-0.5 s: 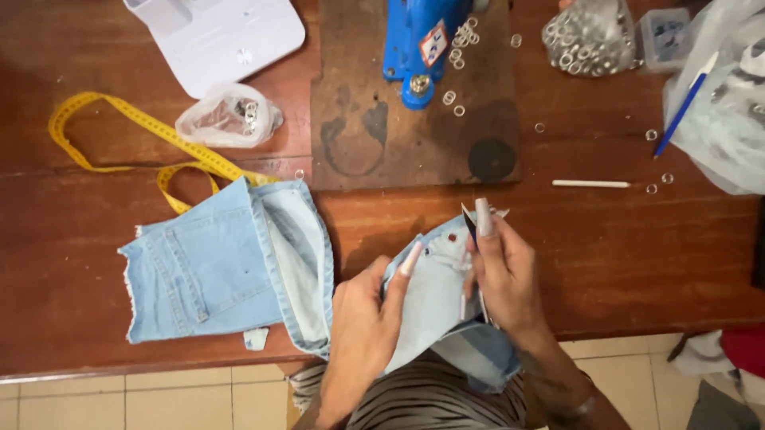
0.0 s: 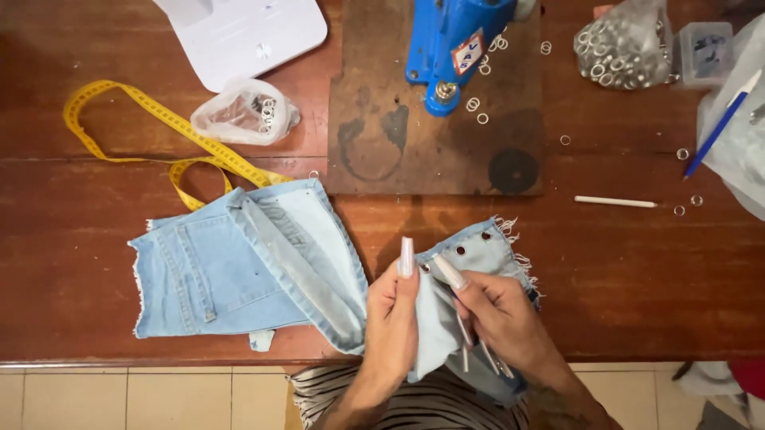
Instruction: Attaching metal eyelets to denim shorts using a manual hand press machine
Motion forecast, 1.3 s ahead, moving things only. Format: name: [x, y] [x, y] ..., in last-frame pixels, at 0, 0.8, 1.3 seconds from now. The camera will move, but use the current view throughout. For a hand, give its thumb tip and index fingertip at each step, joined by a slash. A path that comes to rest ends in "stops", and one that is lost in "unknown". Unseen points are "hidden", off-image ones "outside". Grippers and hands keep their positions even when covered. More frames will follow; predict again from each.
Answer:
small metal scissors: [466, 328] [461, 325] [442, 317]
left hand: [410, 264]/[437, 288] [408, 262]/[422, 293] [398, 261]/[408, 293]
right hand: [456, 282]/[466, 319] [447, 285]/[459, 319] [437, 278]/[445, 308]

